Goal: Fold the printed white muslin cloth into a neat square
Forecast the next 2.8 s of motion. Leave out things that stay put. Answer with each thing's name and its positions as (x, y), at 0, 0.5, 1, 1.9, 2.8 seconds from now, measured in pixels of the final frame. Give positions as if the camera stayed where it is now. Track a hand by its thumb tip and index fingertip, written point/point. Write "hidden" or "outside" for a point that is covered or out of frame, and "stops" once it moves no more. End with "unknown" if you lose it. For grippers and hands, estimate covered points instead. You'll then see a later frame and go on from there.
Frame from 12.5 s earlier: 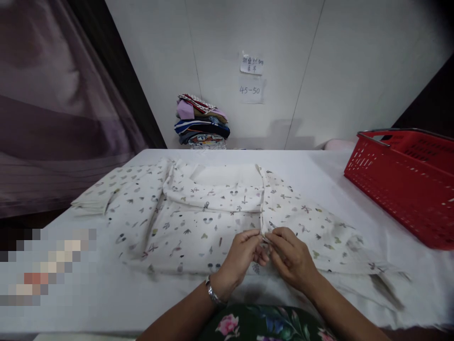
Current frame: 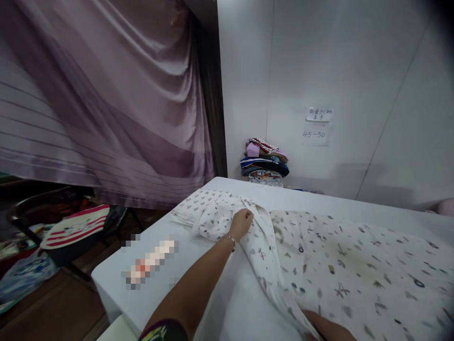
large printed white muslin cloth: (323, 265) (316, 251) (318, 253) (330, 294) (329, 299)
left hand: (252, 217)/(253, 218) (250, 196)/(247, 198) (256, 232)/(251, 225) (223, 300)/(239, 308) outside/(242, 325)

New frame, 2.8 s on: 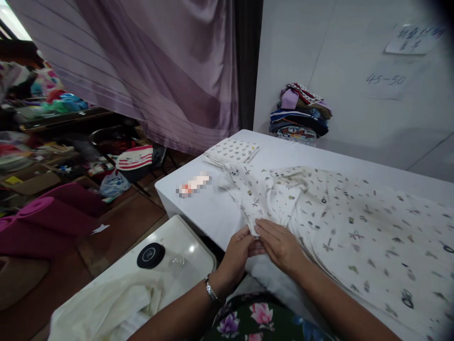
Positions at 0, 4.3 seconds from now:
large printed white muslin cloth: (348, 227) (306, 223)
left hand: (260, 236)/(263, 230) (199, 207)/(197, 222)
right hand: (264, 238)/(252, 227) (244, 266)/(233, 255)

